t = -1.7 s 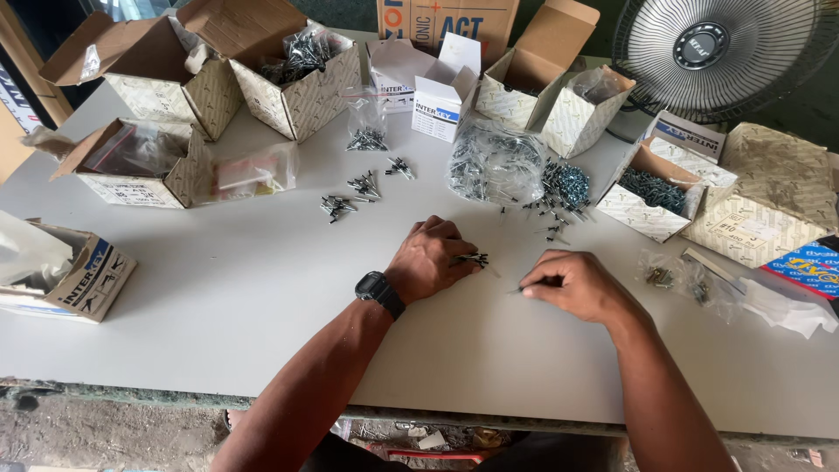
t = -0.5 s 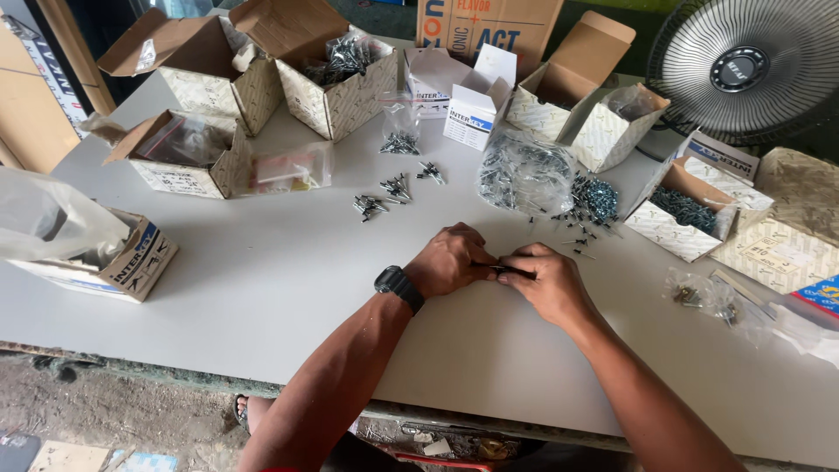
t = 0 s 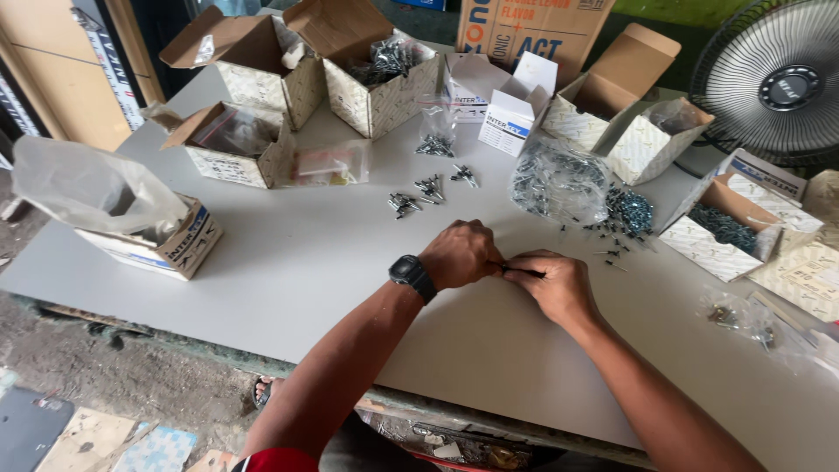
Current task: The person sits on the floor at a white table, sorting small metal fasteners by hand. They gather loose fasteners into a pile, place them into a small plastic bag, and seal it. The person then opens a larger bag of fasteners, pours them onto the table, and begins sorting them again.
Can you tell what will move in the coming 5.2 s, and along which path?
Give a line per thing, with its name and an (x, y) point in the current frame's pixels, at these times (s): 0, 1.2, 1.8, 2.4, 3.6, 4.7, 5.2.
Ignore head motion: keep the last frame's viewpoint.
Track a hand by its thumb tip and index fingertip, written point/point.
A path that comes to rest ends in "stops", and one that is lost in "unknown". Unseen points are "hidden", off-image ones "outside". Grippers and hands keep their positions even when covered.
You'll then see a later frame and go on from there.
bunch of black-headed rivets: (506, 267) (365, 230) stops
left hand: (502, 270)/(502, 268) (362, 239)/(368, 212) (410, 282)/(410, 256) (537, 278)/(549, 248) (542, 284)/(542, 271) (550, 298)/(545, 267) (543, 293)/(536, 274)
right hand: (506, 275)/(507, 265) (381, 242)/(373, 221) (487, 289)/(486, 274) (585, 273)/(599, 238) (565, 287)/(572, 243) (569, 286)/(569, 252) (562, 280)/(558, 270)

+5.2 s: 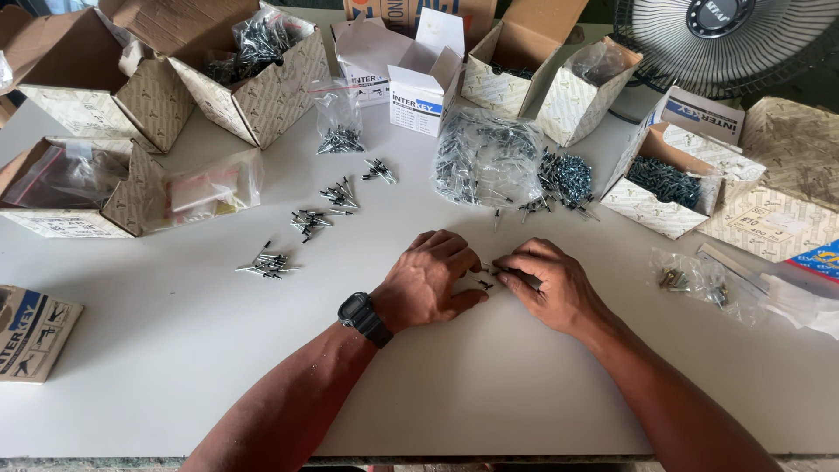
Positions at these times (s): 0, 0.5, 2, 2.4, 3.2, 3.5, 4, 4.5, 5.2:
left hand: (483, 296)/(472, 273) (480, 287)/(480, 270) (478, 286)/(482, 283) (475, 285)/(479, 283) (475, 285)/(480, 283) (474, 285)/(481, 279) (474, 284)/(474, 274) (475, 285)/(475, 279) (475, 284)/(477, 245)
right hand: (502, 275)/(496, 264) (497, 280)/(488, 276) (534, 228)/(525, 207) (528, 229)/(520, 220) (541, 234)/(535, 222) (522, 252)/(512, 225) (519, 248)/(515, 241) (519, 255)/(516, 249) (500, 264)/(491, 258)

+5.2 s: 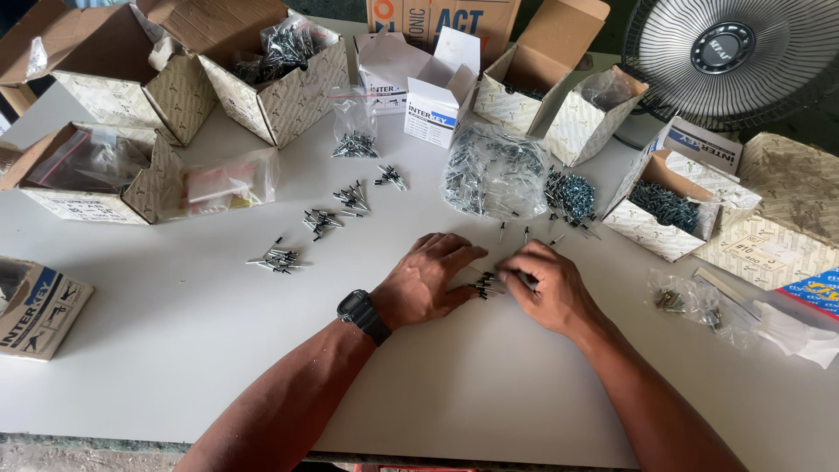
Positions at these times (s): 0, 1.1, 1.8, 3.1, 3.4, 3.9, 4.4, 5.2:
left hand: (480, 293)/(484, 255) (458, 268)/(466, 246) (462, 278)/(486, 266) (460, 276)/(484, 264) (464, 277)/(468, 266) (463, 274)/(467, 265) (465, 275)/(466, 265) (469, 280)/(470, 263)
right hand: (504, 275)/(496, 269) (501, 271)/(499, 265) (497, 262)/(491, 248) (497, 263)/(491, 255) (497, 262)/(497, 259) stops

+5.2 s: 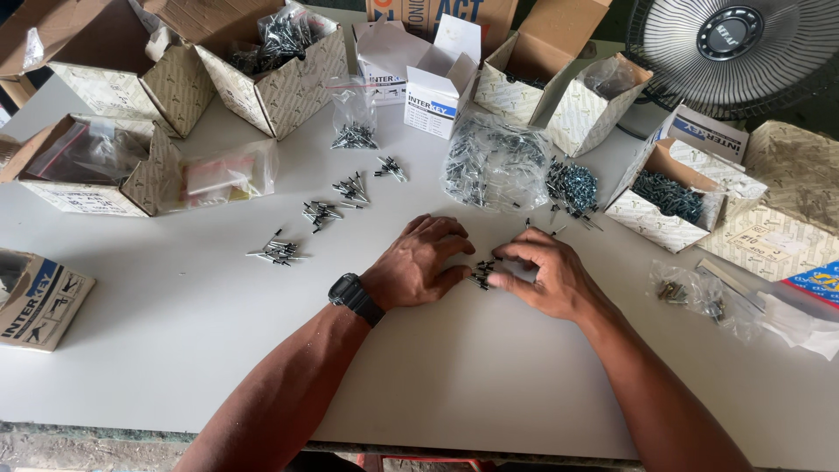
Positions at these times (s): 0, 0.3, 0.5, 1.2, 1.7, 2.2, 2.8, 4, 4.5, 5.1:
gathered bunch of black-headed rivets: (484, 274) (483, 273) (486, 274) (486, 275) (482, 269) (387, 244) (333, 233) (333, 213) (329, 210) (346, 211)
left hand: (469, 274)/(470, 256) (471, 290)/(475, 260) (474, 286)/(477, 264) (475, 282)/(476, 272) (472, 279)/(473, 274) (380, 241)/(379, 241) (286, 290)/(243, 229) (316, 204)/(328, 190) (321, 212)/(320, 193) (332, 202)/(335, 181)
right hand: (494, 280)/(495, 255) (492, 293)/(490, 258) (505, 284)/(493, 261) (488, 292)/(483, 271) (485, 278)/(480, 267) (390, 252)/(382, 239) (367, 248)/(404, 166) (318, 251)/(327, 177) (327, 218)/(324, 207) (338, 227)/(328, 203)

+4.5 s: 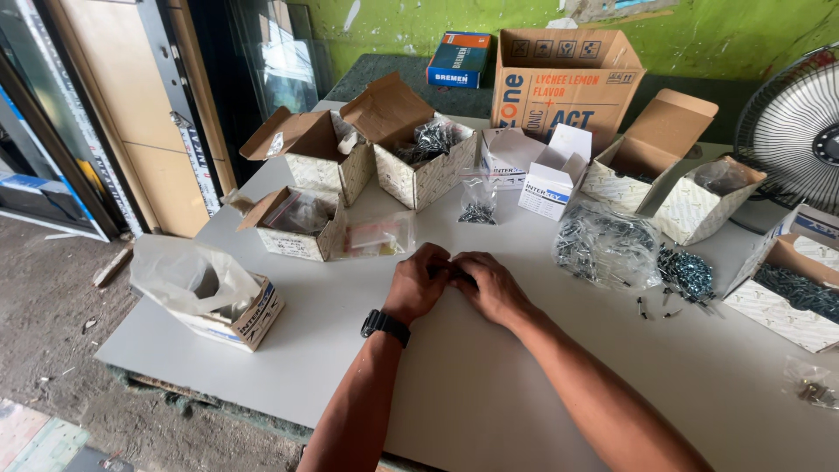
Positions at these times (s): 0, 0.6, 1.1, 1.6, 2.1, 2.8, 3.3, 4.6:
small clear zip bag of rivets: (477, 199) (477, 199) (479, 200) (467, 217) (474, 258) (476, 258) (478, 259) (454, 239)
gathered bunch of black-headed rivets: (452, 271) (465, 274) (471, 278) (485, 270) (505, 269) (506, 260) (504, 259) (465, 274)
left hand: (445, 272)/(446, 257) (452, 266)/(455, 249) (494, 214)/(449, 197) (467, 242)/(452, 201) (486, 293)/(467, 231) (496, 279)/(483, 229) (493, 280)/(488, 234) (477, 244)/(470, 230)
right hand: (451, 278)/(448, 269) (460, 286)/(453, 266) (461, 276)/(458, 271) (485, 266)/(484, 272) (502, 252)/(493, 238) (494, 251)/(490, 241) (484, 259)/(484, 245) (447, 301)/(474, 252)

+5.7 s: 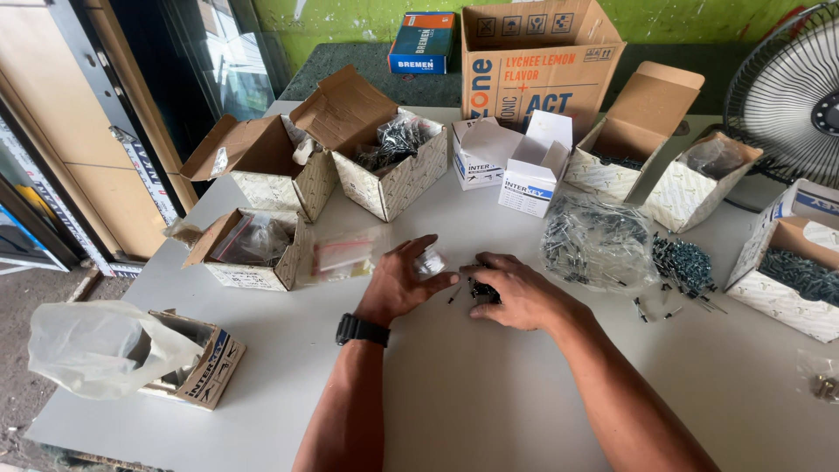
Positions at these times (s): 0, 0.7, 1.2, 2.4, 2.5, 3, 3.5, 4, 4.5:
small clear zip bag of rivets: (427, 264) (451, 283) (453, 281) (463, 281) (463, 280) (465, 279) (413, 252) stops
gathered bunch of black-headed rivets: (480, 290) (484, 289) (505, 296) (501, 299) (501, 299) (501, 299) (501, 299) (467, 287) (465, 286)
left hand: (454, 277)/(435, 237) (457, 296)/(464, 266) (467, 306)/(458, 266) (483, 308)/(469, 267) (480, 308)/(468, 269) (481, 306)/(468, 269) (449, 259)/(428, 234) (442, 249)/(417, 228) (437, 245)/(413, 229)
right hand: (459, 312)/(462, 277) (470, 298)/(468, 289) (489, 284)/(480, 274) (483, 275)/(469, 255) (488, 280)/(472, 253) (482, 268)/(481, 252) (501, 327)/(503, 265) (445, 305)/(453, 249) (433, 300)/(455, 239)

